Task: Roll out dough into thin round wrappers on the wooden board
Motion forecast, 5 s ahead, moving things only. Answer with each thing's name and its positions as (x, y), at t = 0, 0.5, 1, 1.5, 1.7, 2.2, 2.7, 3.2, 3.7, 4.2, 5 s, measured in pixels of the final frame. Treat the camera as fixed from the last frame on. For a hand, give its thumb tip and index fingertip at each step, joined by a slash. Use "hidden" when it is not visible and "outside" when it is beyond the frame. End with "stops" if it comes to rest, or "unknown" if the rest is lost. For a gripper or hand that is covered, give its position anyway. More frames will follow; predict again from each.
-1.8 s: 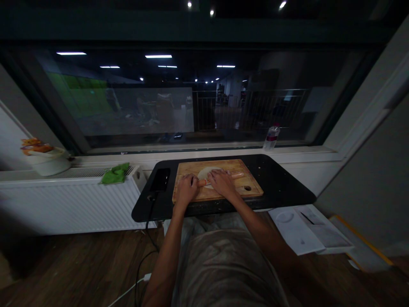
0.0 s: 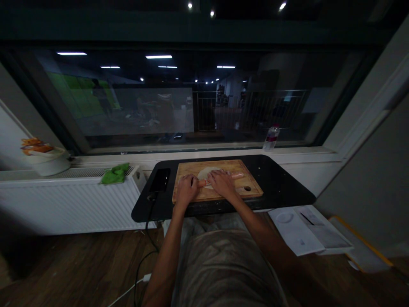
right hand: (209, 174)/(209, 177) (208, 174)/(209, 176) (207, 173)/(208, 175) (216, 169)/(216, 172) (218, 171)/(218, 174) (223, 180)/(223, 174) (223, 184)/(222, 176) (221, 179)/(220, 178) (224, 178)/(224, 177) (224, 177)/(224, 174) (225, 180)/(225, 177)

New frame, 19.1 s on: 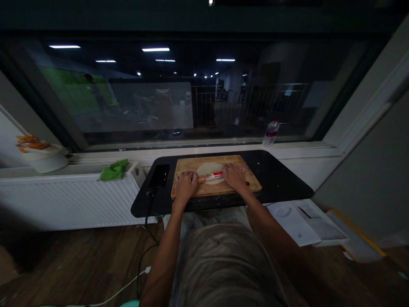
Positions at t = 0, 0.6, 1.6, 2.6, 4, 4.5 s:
right hand: (224, 167)/(223, 170) (221, 165)/(220, 168) (221, 163)/(221, 167) (225, 167)/(224, 171) (228, 175)/(225, 174) (225, 169)/(224, 172)

